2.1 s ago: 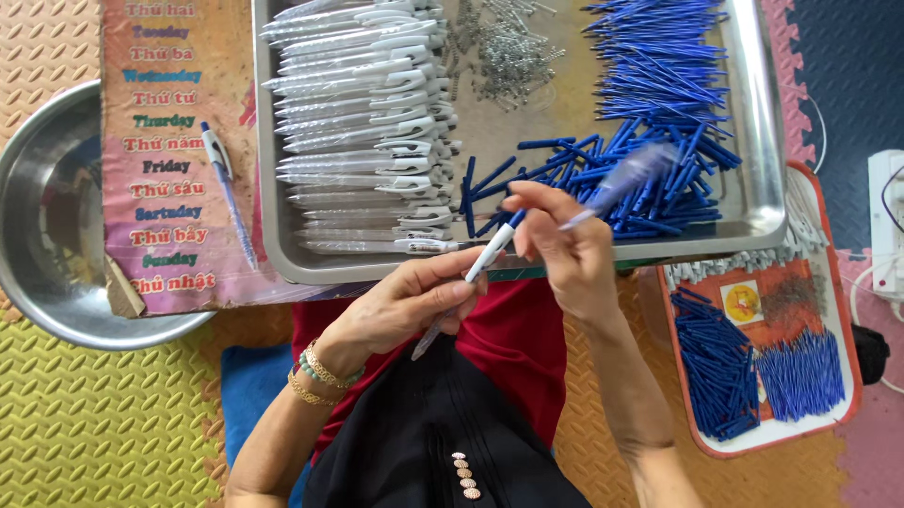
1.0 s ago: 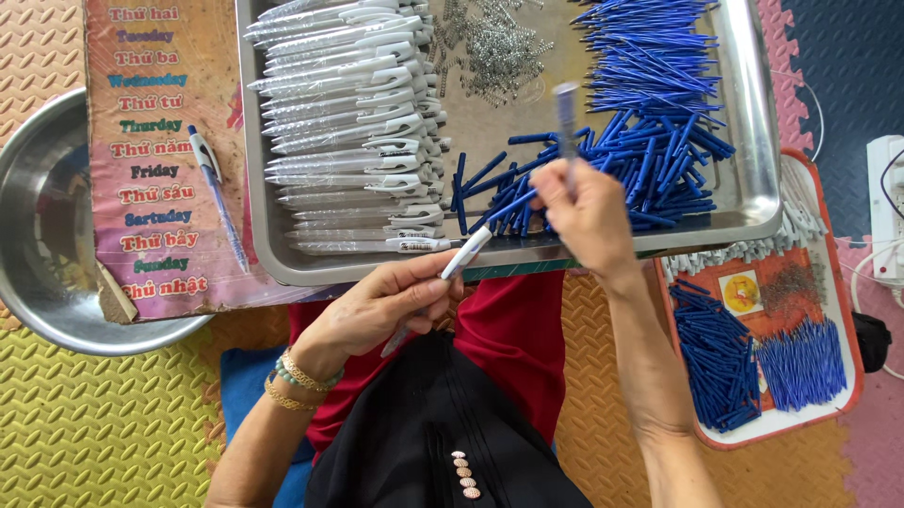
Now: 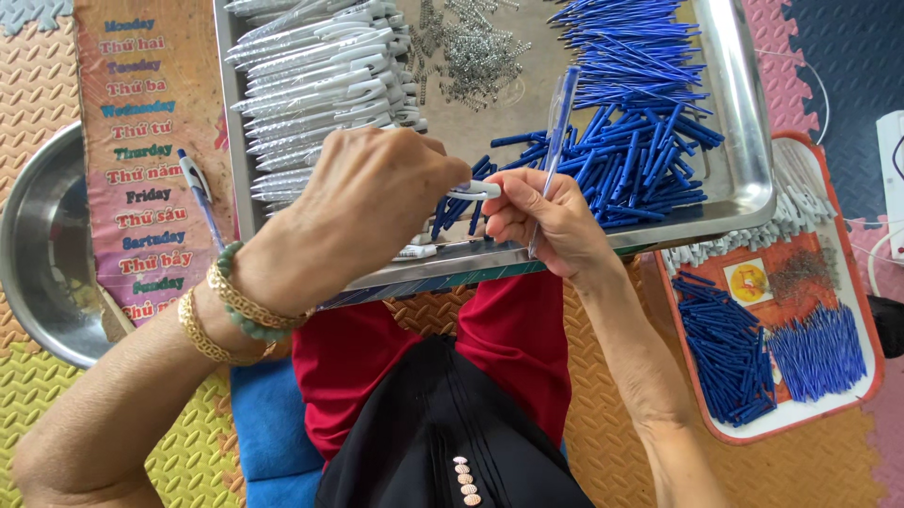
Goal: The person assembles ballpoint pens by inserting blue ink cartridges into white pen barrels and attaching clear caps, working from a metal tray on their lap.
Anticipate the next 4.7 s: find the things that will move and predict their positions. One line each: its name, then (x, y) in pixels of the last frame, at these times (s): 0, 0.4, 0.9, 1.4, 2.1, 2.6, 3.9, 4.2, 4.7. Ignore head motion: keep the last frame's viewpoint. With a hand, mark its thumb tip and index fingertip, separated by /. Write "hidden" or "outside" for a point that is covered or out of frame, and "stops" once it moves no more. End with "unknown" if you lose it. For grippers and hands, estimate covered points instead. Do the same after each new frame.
clear pen with blue grip: (554, 155) (548, 142) (611, 68) (638, 12) (679, 28) (743, 155) (542, 314) (540, 319) (559, 327)
white and clear click pen: (449, 190) (479, 170) (424, 95) (485, 34) (474, 40) (470, 67) hidden hidden hidden
white and clear click pen: (206, 212) (206, 212) (206, 212) (206, 212) (206, 212) (206, 212) (207, 223) (183, 229) (345, 300)
thin blue ink refill: hidden hidden (516, 117) (529, 66) hidden hidden hidden hidden hidden
left hand: (419, 170)/(405, 203) (475, 156)/(439, 171) (423, 85)/(445, 89) (486, 65)/(495, 33) (473, 53)/(473, 42) (465, 95)/(478, 65) (227, 207)/(192, 201) (193, 213)/(213, 205) (357, 304)/(381, 257)
right hand: (506, 183)/(485, 188) (513, 158)/(483, 174) (551, 120)/(539, 121) (574, 62)/(568, 66) (667, 60)/(655, 55) (738, 129)/(683, 133) (509, 309)/(498, 325) (505, 315)/(494, 323) (481, 331)/(482, 324)

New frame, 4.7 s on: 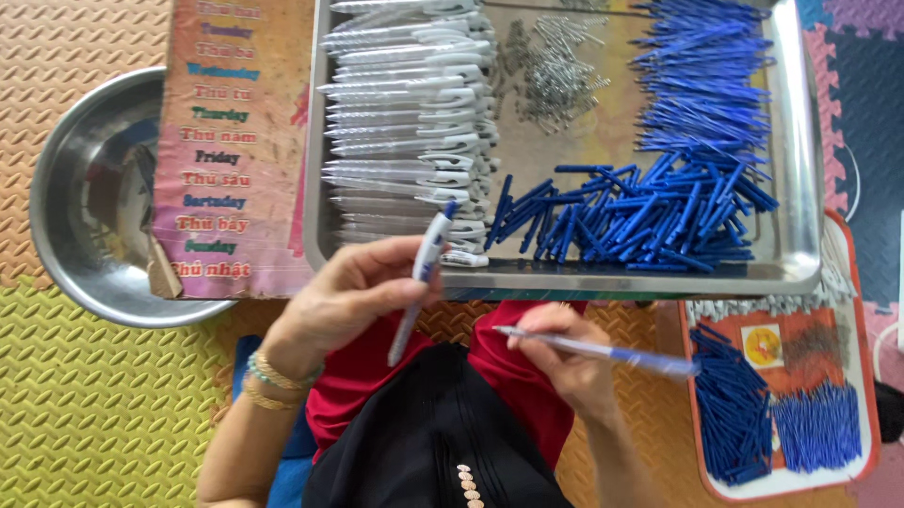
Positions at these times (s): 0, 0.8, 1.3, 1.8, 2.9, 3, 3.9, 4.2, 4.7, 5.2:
clear pen with blue grip: (600, 350) (610, 331) (613, 333) (561, 378) (652, 211) (661, 203) (616, 182) (585, 201) (653, 158) (708, 85)
white and clear click pen: (421, 285) (479, 297) (482, 300) (481, 296) (492, 298) (486, 297) (468, 238) (510, 231) (496, 141) (533, 53)
blue plastic pen plunger: hidden (497, 231) (504, 231) (509, 222) (565, 239) (568, 234) hidden hidden hidden hidden
thin blue ink refill: hidden hidden hidden hidden hidden hidden hidden hidden (569, 162) (613, 109)
left hand: (419, 292)/(446, 250) (488, 308)/(501, 271) (483, 308)/(497, 274) (492, 295)/(502, 258) (497, 306)/(527, 262) (493, 303)/(524, 259) (472, 246)/(484, 223) (492, 221)/(503, 229) (502, 119)/(508, 128) (535, 52)/(546, 54)
right hand: (520, 341)/(522, 334) (503, 297)/(518, 300) (504, 297)/(525, 299) (490, 297)/(499, 306) (603, 202)/(579, 224) (607, 191)/(587, 215) (586, 191)/(572, 188) (553, 196)/(516, 204) (591, 178)/(578, 172) (652, 117)/(642, 118)

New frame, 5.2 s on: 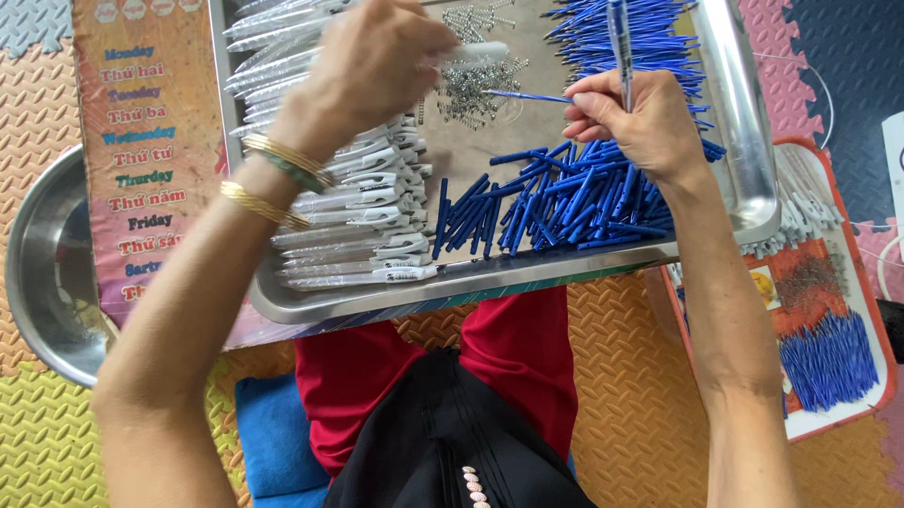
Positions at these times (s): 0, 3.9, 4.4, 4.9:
clear pen with blue grip: (621, 54) hidden (565, 313) (551, 319)
white and clear click pen: (445, 55) (284, 53) stops
bunch of white and blue pens: hidden (62, 262) (102, 167) (213, 180)
left hand: (441, 56)/(453, 55) (100, 280)/(75, 268) (123, 222)/(124, 177) (199, 178)/(190, 149)

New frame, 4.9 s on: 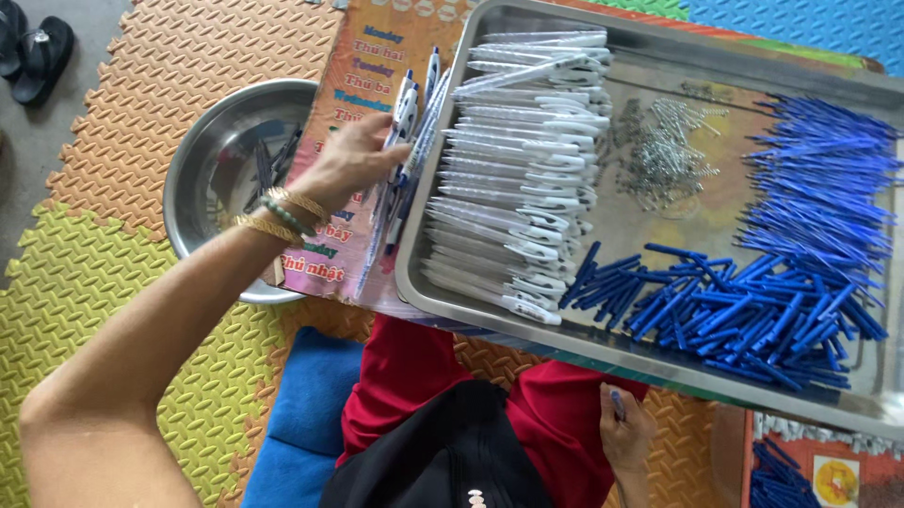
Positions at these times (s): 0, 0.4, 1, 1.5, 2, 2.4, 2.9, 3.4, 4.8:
clear pen with blue grip: (619, 406) (615, 401) (658, 470) (741, 419) (715, 416) (707, 412) (650, 451) (732, 320) (901, 240)
white and clear click pen: hidden hidden (436, 221) (558, 328) (569, 336) (567, 336) (576, 337) (573, 357) (544, 358)
blue plastic pen plunger: hidden hidden hidden (600, 260) (622, 285) (615, 283) (632, 277) hidden (757, 272)
left hand: (409, 152)/(406, 124) (389, 155)/(387, 150) (437, 220)/(446, 215) (567, 333)/(587, 297) (574, 346)/(597, 315) (576, 345)/(596, 313) (584, 344)/(600, 312) (592, 338)/(623, 324) (570, 337)/(606, 314)
right hand: (604, 390)/(606, 391) (603, 392)/(607, 388) (648, 472)/(593, 435) (650, 369)/(662, 367) (614, 352)/(631, 359) (612, 349)/(626, 355) (603, 359)/(609, 363) (656, 326)/(637, 310) (827, 245)/(801, 252)

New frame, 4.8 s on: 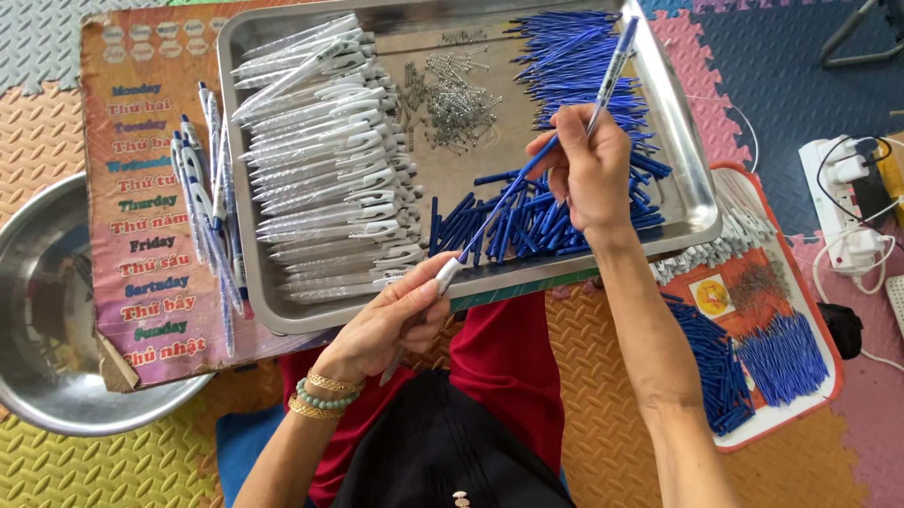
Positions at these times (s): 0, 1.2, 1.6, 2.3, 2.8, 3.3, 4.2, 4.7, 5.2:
clear pen with blue grip: (607, 87) (607, 84) (670, 89) (571, 106) (532, 150) (601, 213) (553, 308) (548, 313) (588, 307)
white and clear click pen: (421, 313) (473, 229) (447, 232) (384, 233) (390, 153) hidden hidden hidden hidden
white and clear click pen: hidden hidden hidden hidden hidden hidden hidden (185, 201) (204, 208)
blue plastic pen plunger: (538, 158) (579, 166) (635, 107) (525, 140) hidden hidden hidden hidden hidden
thin blue ink refill: (486, 227) (550, 158) hidden hidden hidden hidden hidden hidden hidden
left hand: (432, 284)/(456, 250) (515, 184)/(531, 177) (488, 181)/(505, 175) (418, 205)/(441, 198) (429, 149)/(428, 156) (436, 67)/(429, 93) (320, 187)/(317, 156) (190, 192)/(183, 187) (180, 169)/(205, 144)
right hand: (568, 114)/(559, 128) (573, 123)/(569, 132) (638, 74)/(632, 89) (542, 125)/(540, 123) (523, 177)/(524, 177) (584, 233)/(584, 243) (537, 330)/(537, 334) (532, 336)/(531, 341) (585, 309)/(546, 329)

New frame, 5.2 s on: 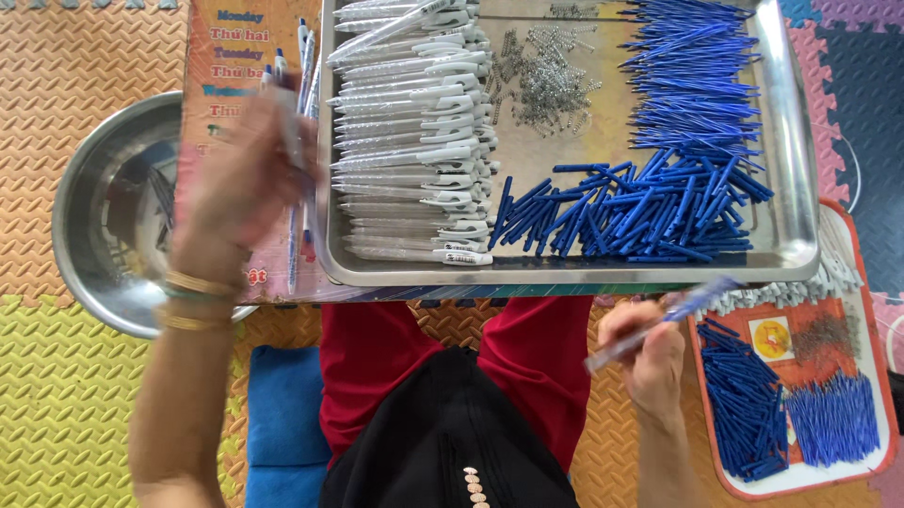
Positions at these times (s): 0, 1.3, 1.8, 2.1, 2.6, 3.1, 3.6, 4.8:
clear pen with blue grip: (658, 325) (613, 263) (626, 263) (633, 258) (663, 257) (667, 261) (647, 303) (736, 76)
white and clear click pen: (294, 148) (497, 260) (505, 264) (503, 268) (521, 252) (532, 251) (517, 246) (488, 270)
blue plastic pen plunger: hidden (516, 183) (528, 189) (540, 185) (560, 179) (570, 178) (567, 175) (659, 122)
left hand: (280, 104)/(305, 84) (501, 224)/(529, 212) (514, 228)/(539, 216) (519, 225)/(540, 216) (533, 213)/(555, 207) (543, 216)/(565, 210) (539, 207)/(555, 205) (522, 232)/(552, 214)
right hand: (657, 326)/(605, 338) (533, 245)/(547, 242) (543, 249)/(555, 246) (550, 242)/(560, 242) (577, 232)/(583, 235) (584, 234)/(594, 238) (586, 249)/(573, 244) (695, 81)/(675, 104)

